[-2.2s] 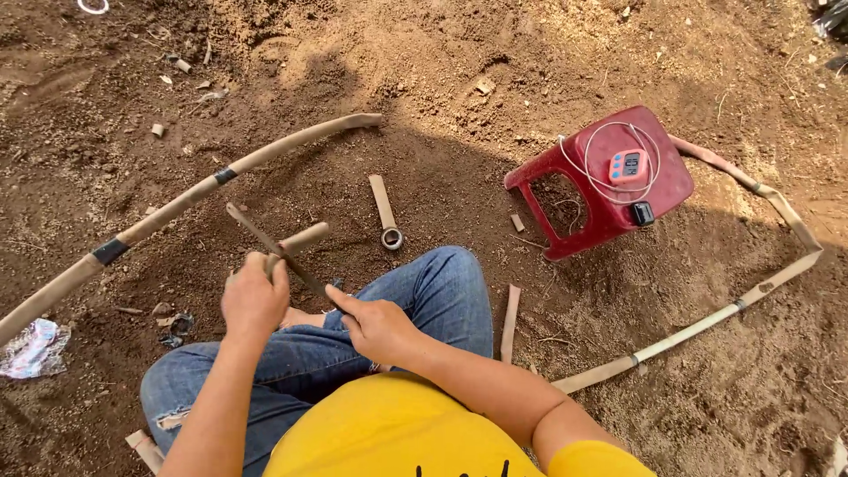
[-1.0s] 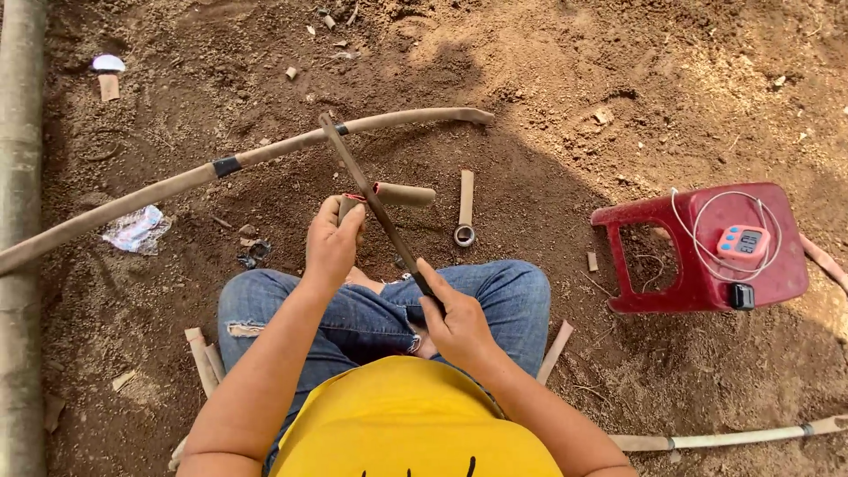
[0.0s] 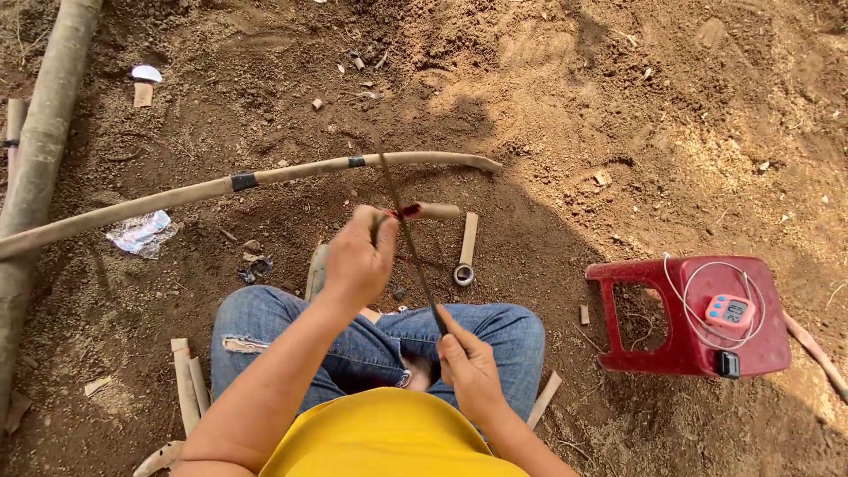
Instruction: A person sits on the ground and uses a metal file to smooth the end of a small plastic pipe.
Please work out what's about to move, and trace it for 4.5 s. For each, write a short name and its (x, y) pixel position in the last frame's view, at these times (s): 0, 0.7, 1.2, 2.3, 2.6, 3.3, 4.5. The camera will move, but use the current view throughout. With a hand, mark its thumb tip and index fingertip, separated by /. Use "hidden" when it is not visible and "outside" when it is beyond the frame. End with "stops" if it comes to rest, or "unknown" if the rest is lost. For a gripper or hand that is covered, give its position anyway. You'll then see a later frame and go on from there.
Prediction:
long metal file blade with black handle: (412, 249) (411, 250) (424, 221) (442, 208) (428, 228) (384, 277) (386, 253)
short tan pipe with red interior: (380, 225) (380, 227) (416, 281) (366, 233) (349, 224) (345, 221) (371, 245)
tan pipe offcut with red interior: (433, 211) (428, 213) (441, 267) (407, 213) (397, 202) (375, 203) (409, 217)
left hand: (399, 229)/(393, 234) (403, 236)/(398, 244) (414, 265)/(405, 271) (387, 238)/(393, 228) (366, 227)/(375, 215) (339, 214)/(344, 214) (376, 239)/(364, 248)
right hand: (445, 341)/(439, 310) (443, 337)/(435, 308) (436, 322)/(429, 293) (455, 340)/(452, 306) (441, 356)/(446, 312) (434, 373)/(414, 343) (423, 343)/(406, 320)

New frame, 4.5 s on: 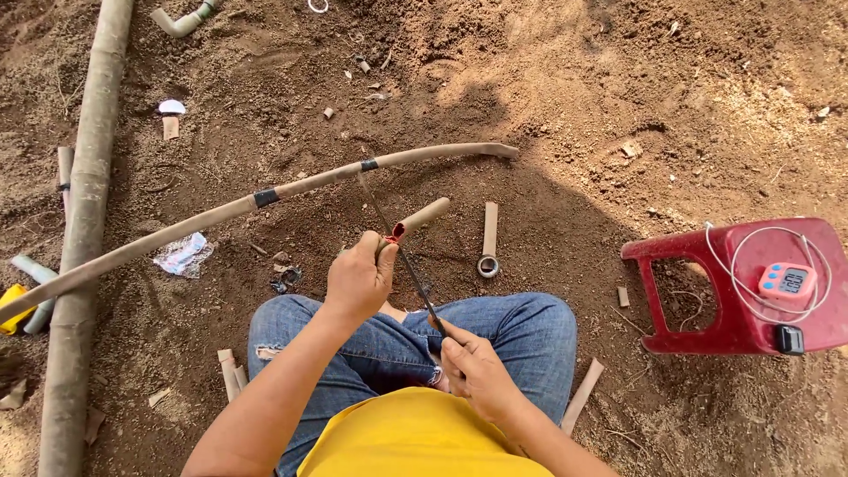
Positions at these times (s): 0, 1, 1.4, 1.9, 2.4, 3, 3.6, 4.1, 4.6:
long metal file blade with black handle: (403, 254) (408, 255) (410, 265) (408, 272) (401, 267) (407, 259) (400, 272) (394, 300) (457, 241)
short tan pipe with red interior: (386, 248) (395, 253) (389, 249) (384, 256) (376, 263) (398, 265) (389, 274) (372, 289) (352, 269)
tan pipe offcut with red interior: (421, 216) (431, 256) (431, 246) (418, 239) (410, 246) (417, 253) (406, 261) (386, 286) (368, 264)
left hand: (390, 241)/(380, 251) (400, 246)/(393, 255) (402, 250)/(395, 263) (395, 255)/(388, 266) (393, 286)/(392, 236) (409, 284)/(419, 265) (399, 288)/(401, 276) (373, 299)/(373, 292) (369, 278)/(367, 267)
right hand: (446, 342)/(429, 319) (447, 333)/(433, 314) (444, 331)/(433, 313) (443, 332)/(434, 313) (460, 341)/(436, 326) (457, 347)/(435, 328) (448, 348)/(425, 332) (445, 359)/(424, 349) (483, 338)/(467, 307)

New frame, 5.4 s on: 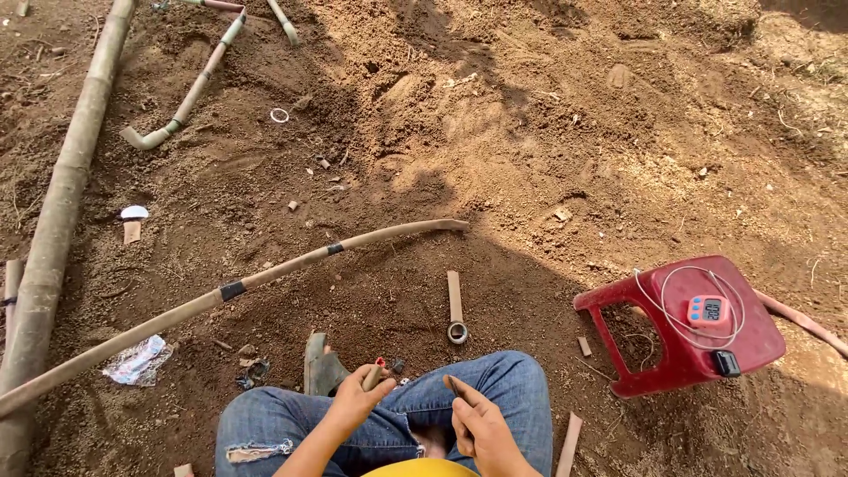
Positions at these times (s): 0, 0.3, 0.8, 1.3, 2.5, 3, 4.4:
long metal file blade with black handle: (416, 322) (408, 333) (397, 333) (379, 342) (388, 339) (400, 292) (360, 298)
short tan pipe with red interior: (372, 376) (377, 395) (389, 413) (404, 441) (412, 433) (338, 346) (313, 263)
left hand: (387, 384)/(385, 377) (378, 396)/(395, 396) (396, 426)/(408, 399) (402, 438)/(408, 433) (410, 449)/(414, 424) (332, 331)/(352, 313) (272, 248)/(319, 239)
right hand: (458, 402)/(445, 381) (444, 417)/(438, 382) (434, 425)/(428, 392) (414, 428)/(412, 404) (424, 426)/(416, 397) (440, 385)/(430, 353) (415, 405)/(407, 360)

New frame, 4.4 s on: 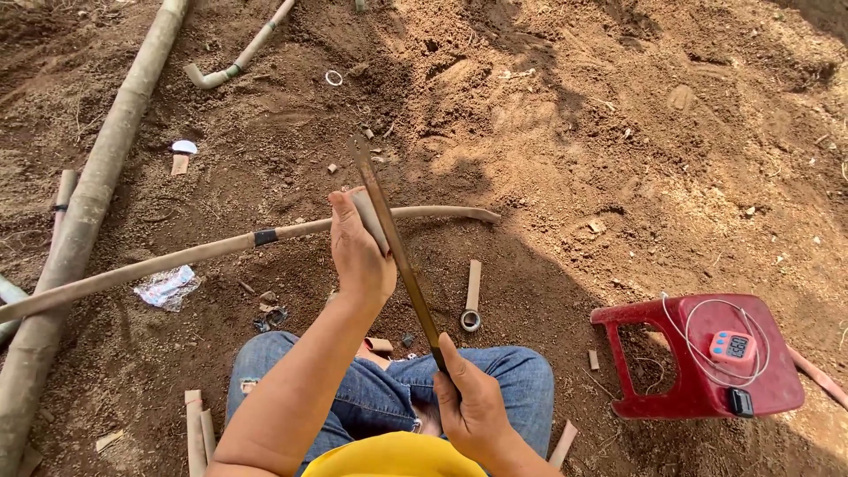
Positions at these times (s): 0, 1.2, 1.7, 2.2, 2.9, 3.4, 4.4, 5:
long metal file blade with black handle: (404, 265) (432, 251) (429, 228) (416, 216) (420, 211) (421, 205) (414, 215) (417, 217)
short tan pipe with red interior: (370, 221) (370, 228) (393, 251) (401, 254) (410, 264) (412, 266) (403, 263) (414, 276)
left hand: (336, 199)/(378, 199) (338, 203)/(375, 196) (372, 224)/(411, 229) (405, 253)/(416, 244) (414, 271)/(419, 243) (412, 263)/(423, 264) (402, 256)/(413, 267) (408, 266)/(422, 274)
right hand: (439, 379)/(441, 334) (444, 370)/(459, 321) (449, 355)/(463, 303) (445, 347)/(452, 297) (450, 349)/(457, 299) (447, 349)/(455, 298) (443, 355)/(451, 304) (441, 356)/(448, 304)

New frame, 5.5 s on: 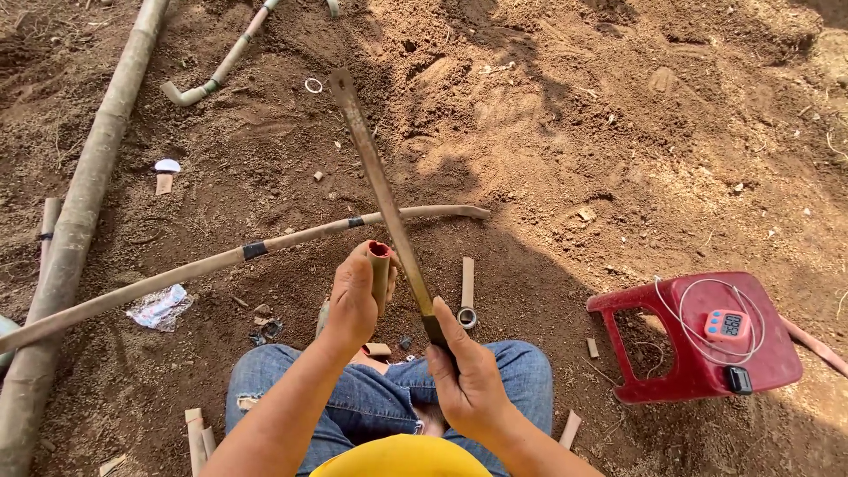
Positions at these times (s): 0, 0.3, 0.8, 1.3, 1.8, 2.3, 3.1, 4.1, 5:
long metal file blade with black handle: (391, 219) (402, 208) (386, 207) (390, 203) (385, 207) (381, 215) (393, 203) (399, 185) (380, 210)
short tan pipe with red interior: (379, 273) (380, 268) (388, 275) (391, 273) (382, 267) (374, 257) (396, 275) (409, 288) (378, 269)
left hand: (358, 257)/(395, 268) (375, 247)/(388, 253) (369, 256)/(405, 267) (381, 258)/(408, 258) (372, 254)/(393, 258) (372, 254)/(393, 254) (397, 280)/(417, 279) (407, 288)/(422, 291) (384, 273)/(404, 270)

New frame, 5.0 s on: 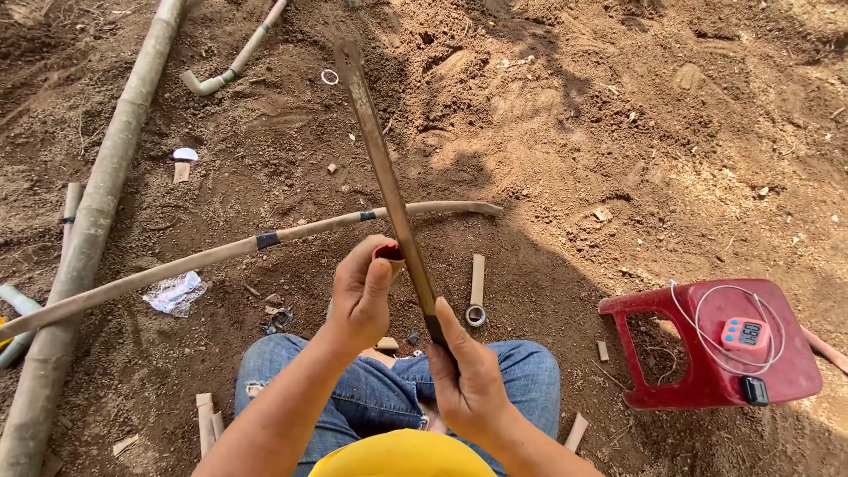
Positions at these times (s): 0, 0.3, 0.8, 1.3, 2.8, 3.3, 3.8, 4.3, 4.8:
long metal file blade with black handle: (394, 204) (390, 197) (386, 217) (403, 185) (398, 200) (393, 208) (364, 218) (369, 214) (392, 206)
short tan pipe with red interior: (390, 262) (387, 261) (379, 254) (412, 283) (408, 282) (400, 278) (350, 270) (379, 287) (405, 298)
left hand: (396, 267)/(416, 265) (392, 267)/(415, 266) (384, 261)/(405, 261) (398, 274)/(420, 275) (396, 273)/(418, 280) (387, 273)/(406, 278) (347, 259)/(368, 261) (377, 288)/(391, 290) (394, 288)/(410, 290)
right hand: (437, 348)/(440, 295) (433, 348)/(438, 295) (431, 350)/(433, 297) (432, 341)/(436, 289) (430, 340)/(432, 289) (428, 343)/(429, 291) (424, 363)/(427, 312) (426, 357)/(429, 307) (427, 358)/(428, 305)

